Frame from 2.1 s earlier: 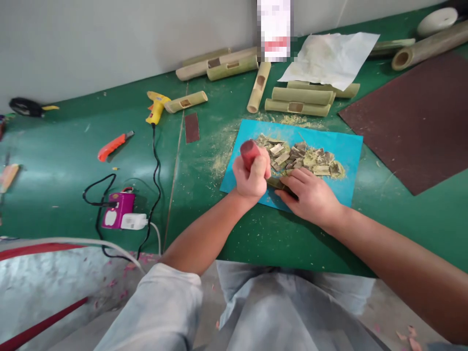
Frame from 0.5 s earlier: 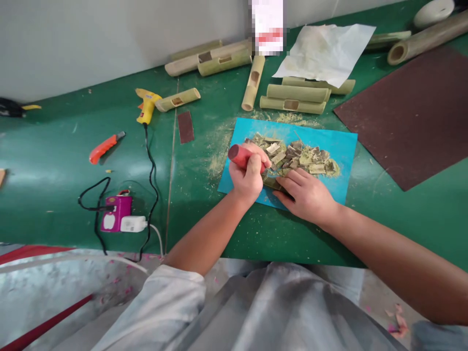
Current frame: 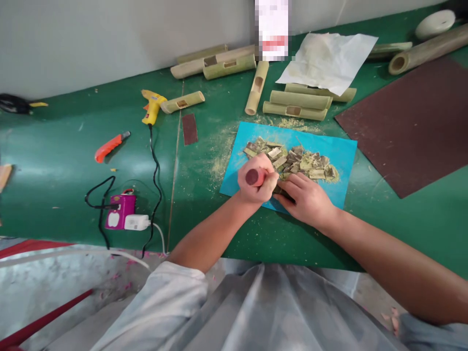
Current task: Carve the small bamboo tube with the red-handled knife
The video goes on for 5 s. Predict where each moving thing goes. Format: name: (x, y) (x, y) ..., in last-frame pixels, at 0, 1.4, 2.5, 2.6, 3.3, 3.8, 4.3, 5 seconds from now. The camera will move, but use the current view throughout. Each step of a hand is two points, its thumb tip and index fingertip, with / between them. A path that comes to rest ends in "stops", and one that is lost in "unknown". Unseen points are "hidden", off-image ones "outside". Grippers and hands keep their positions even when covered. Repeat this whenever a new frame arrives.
red-handled carving knife: (259, 176) (253, 170) (249, 174) (250, 173) (259, 179) (241, 166) (246, 161) (257, 176)
small green bamboo tube: (281, 190) (276, 183) (277, 185) (278, 185) (281, 187) (275, 183) (276, 184) (279, 188)
left hand: (273, 172)/(272, 176) (262, 172)/(269, 169) (264, 168)/(266, 168) (266, 168)/(267, 169) (275, 166)/(266, 177) (258, 152)/(258, 171) (266, 151)/(264, 166) (277, 163)/(265, 180)

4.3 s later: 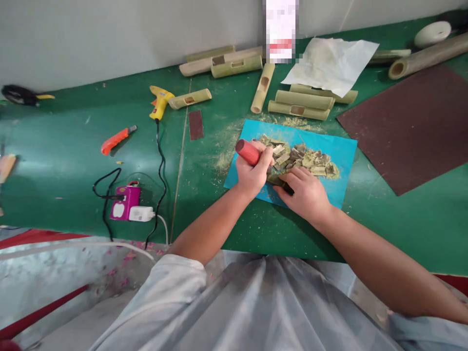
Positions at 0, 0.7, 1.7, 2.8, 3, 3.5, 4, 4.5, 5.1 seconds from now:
red-handled carving knife: (252, 156) (262, 170) (251, 158) (256, 169) (252, 165) (249, 161) (258, 172) (242, 151) (244, 165)
left hand: (271, 147)/(267, 162) (281, 158)/(269, 175) (267, 147)/(265, 162) (274, 156)/(268, 170) (272, 152)/(263, 170) (268, 151)/(265, 163) (276, 161)/(266, 173) (261, 139)/(254, 162) (264, 154)/(260, 168)

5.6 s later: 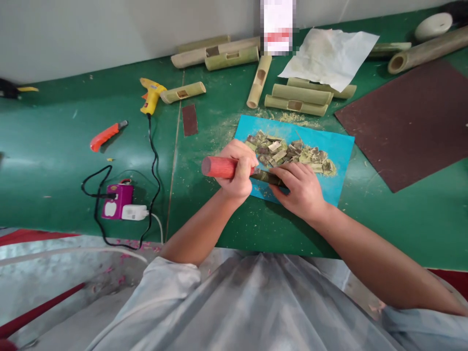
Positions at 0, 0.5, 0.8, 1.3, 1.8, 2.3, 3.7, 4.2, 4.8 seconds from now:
red-handled carving knife: (228, 169) (244, 163) (245, 163) (245, 163) (243, 162) (241, 160) (242, 167) (247, 167) (250, 162)
left hand: (244, 156)/(251, 167) (263, 154)/(262, 164) (263, 154)/(262, 165) (263, 155)/(263, 167) (263, 154)/(261, 165) (262, 153)/(260, 165) (261, 158)/(260, 167) (269, 159)/(263, 168) (270, 158)/(261, 164)
right hand: (271, 181)/(268, 171) (274, 182)/(270, 177) (273, 184)/(274, 180) (272, 184)/(274, 180) (272, 184)/(273, 181) (273, 184)/(273, 181) (270, 182)/(273, 182) (271, 181)/(273, 180) (273, 179)/(273, 177)

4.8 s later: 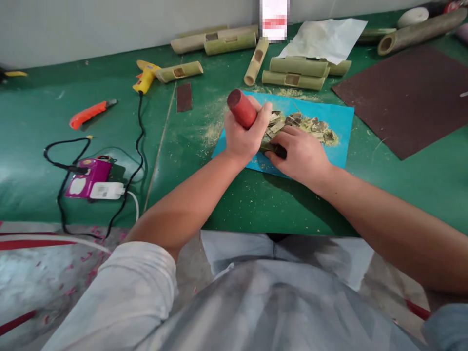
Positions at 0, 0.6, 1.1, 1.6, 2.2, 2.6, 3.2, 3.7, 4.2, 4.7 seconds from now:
red-handled carving knife: (246, 115) (239, 111) (234, 104) (242, 111) (237, 115) (245, 109) (238, 99) (233, 105) (240, 107) (242, 110)
left hand: (268, 101)/(258, 125) (265, 98)/(253, 127) (260, 83)/(250, 114) (267, 97)/(257, 123) (260, 98)/(256, 123) (273, 93)/(257, 125) (261, 82)/(255, 112) (254, 87)/(252, 115) (268, 94)/(259, 119) (273, 97)/(258, 128)

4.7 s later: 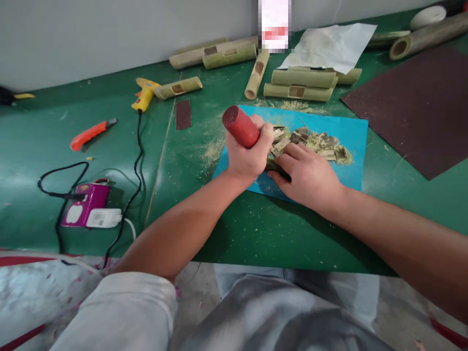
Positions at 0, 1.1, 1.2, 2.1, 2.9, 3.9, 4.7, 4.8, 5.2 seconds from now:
red-handled carving knife: (245, 133) (242, 126) (240, 129) (239, 122) (236, 135) (244, 127) (246, 135) (246, 135) (239, 133)
left hand: (279, 120)/(263, 149) (269, 117)/(261, 134) (269, 117)/(262, 134) (271, 109)/(258, 132) (268, 118)/(260, 143) (269, 121)/(256, 146) (281, 119)/(266, 144) (280, 122)/(266, 145) (274, 121)/(261, 144)

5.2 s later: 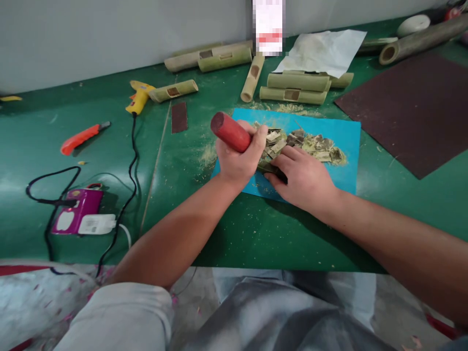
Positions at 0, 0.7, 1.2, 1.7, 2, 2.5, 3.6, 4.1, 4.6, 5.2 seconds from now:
red-handled carving knife: (235, 137) (230, 140) (229, 140) (229, 139) (230, 138) (231, 138) (231, 131) (230, 132) (233, 134) (228, 128)
left hand: (270, 125)/(258, 147) (260, 125)/(255, 148) (251, 130)/(254, 147) (251, 123)/(256, 149) (255, 123)/(255, 150) (260, 124)/(257, 148) (259, 117)/(256, 142) (258, 116)/(255, 144) (261, 119)/(256, 146) (250, 111)/(249, 140)

